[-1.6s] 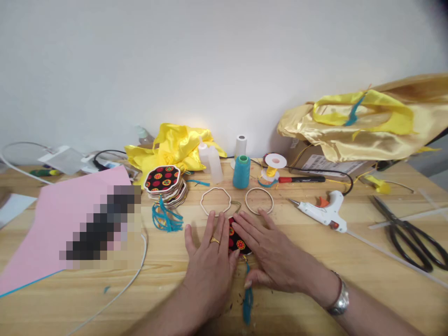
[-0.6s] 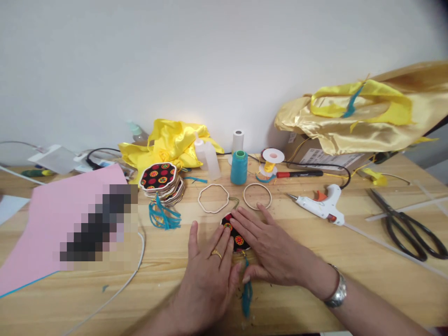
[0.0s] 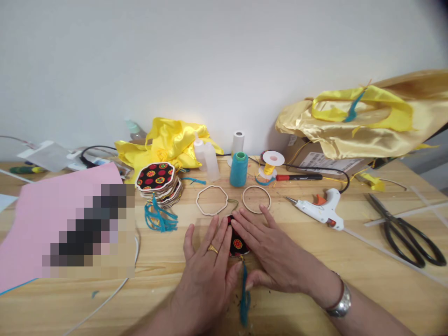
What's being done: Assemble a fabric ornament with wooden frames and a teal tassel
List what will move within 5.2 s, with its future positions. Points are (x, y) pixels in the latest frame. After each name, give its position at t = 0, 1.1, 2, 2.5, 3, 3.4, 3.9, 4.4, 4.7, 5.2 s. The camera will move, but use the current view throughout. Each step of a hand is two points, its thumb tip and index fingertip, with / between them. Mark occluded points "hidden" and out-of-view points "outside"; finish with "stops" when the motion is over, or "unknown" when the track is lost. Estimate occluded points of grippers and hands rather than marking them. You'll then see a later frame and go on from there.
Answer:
scalloped wooden frame: (211, 201) (211, 201) (205, 198) (223, 240) (202, 231) (207, 227) (203, 221) (204, 227) stops
white hot glue gun: (320, 212) (320, 212) (320, 212) (318, 213) (317, 207) (316, 198) (272, 220) (264, 219) (263, 219) (269, 218)
left hand: (239, 257)/(234, 227) (211, 227)/(218, 209) (201, 220)/(212, 218) (220, 259)/(225, 247) (198, 258)/(210, 247) (210, 252)/(218, 243) (209, 243)/(208, 238) (211, 245)/(189, 225) stops
right hand: (243, 292)/(232, 224) (268, 214)/(266, 221) (331, 225)/(328, 224) (332, 207)/(307, 200) unknown

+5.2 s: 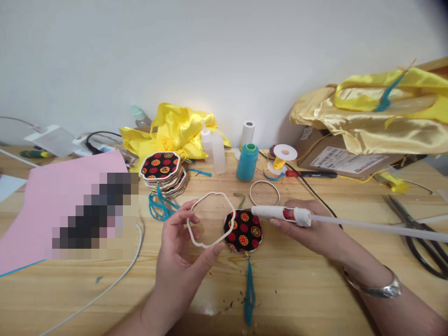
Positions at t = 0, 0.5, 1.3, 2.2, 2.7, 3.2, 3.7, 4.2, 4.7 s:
white hot glue gun: (281, 215) (303, 218) (307, 217) (262, 236) (262, 231) (263, 240) (285, 240) (291, 239) (295, 239)
right hand: (272, 219)/(289, 231) (292, 226)/(315, 233) (297, 225)/(322, 232) (253, 248)/(264, 246) (253, 243)/(274, 243) (254, 256)/(273, 251) (275, 251)/(303, 250) (282, 251)/(307, 252) (286, 252)/(310, 253)

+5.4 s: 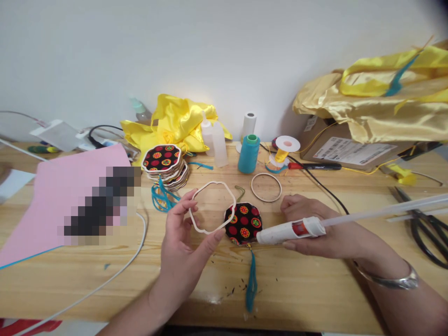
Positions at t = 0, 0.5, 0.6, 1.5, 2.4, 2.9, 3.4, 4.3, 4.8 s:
scalloped wooden frame: (212, 207) (237, 222) (239, 221) (244, 223) stops
white hot glue gun: (291, 231) (342, 201) (352, 196) (325, 202) (332, 203) stops
left hand: (219, 227)/(198, 206) (242, 242)/(226, 209) (243, 240)/(228, 207) (241, 240)/(235, 206) (242, 240)/(235, 206) (241, 243)/(233, 204) (241, 240)/(232, 208) stops
right hand: (282, 242)/(306, 243) (340, 206)/(321, 200) (351, 201)/(325, 187) (330, 203)/(328, 198) (254, 239)/(245, 195) (254, 239)/(243, 200) (254, 239)/(243, 200) (253, 239)/(246, 197) (259, 233)/(256, 189)

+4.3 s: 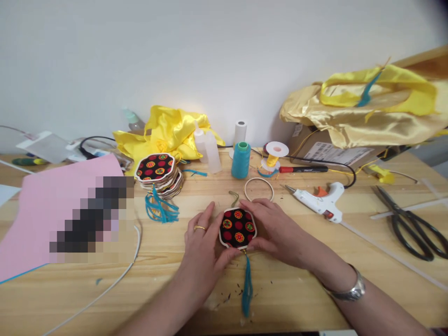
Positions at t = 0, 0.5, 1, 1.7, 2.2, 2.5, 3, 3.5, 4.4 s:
right hand: (247, 243)/(240, 202) (253, 237)/(248, 194) (265, 218)/(254, 196) (249, 247)/(242, 203) (249, 247)/(236, 211) (249, 246)/(235, 213) (248, 248)/(236, 210) (249, 261)/(240, 205) (254, 254)/(246, 202)

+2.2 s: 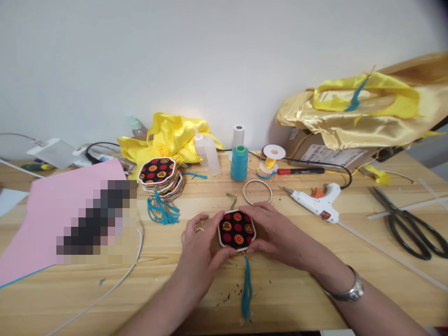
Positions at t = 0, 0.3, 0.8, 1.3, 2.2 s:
right hand: (247, 247)/(234, 213) (247, 247)/(234, 214) (247, 248)/(235, 212) (247, 261)/(239, 207) (252, 254)/(244, 203)

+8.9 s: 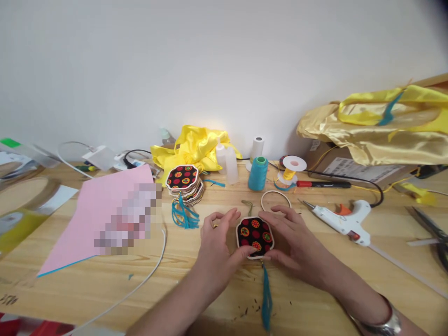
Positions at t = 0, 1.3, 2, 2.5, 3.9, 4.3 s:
black patterned fabric ornament with teal tassel: (255, 237) (254, 237) (255, 236) (254, 237) (268, 243) (264, 249)
scalloped wooden frame: (255, 237) (254, 237) (255, 236) (254, 237) (268, 243) (264, 249)
left hand: (250, 245)/(238, 210) (256, 253)/(242, 214) (257, 259)/(244, 211) (255, 253)/(246, 210) (252, 246)/(245, 211) (252, 239)/(263, 233)
right hand: (265, 252)/(259, 215) (262, 253)/(256, 218) (263, 253)/(255, 218) (263, 254)/(255, 218) (277, 227)/(274, 231) (272, 237)/(269, 237)

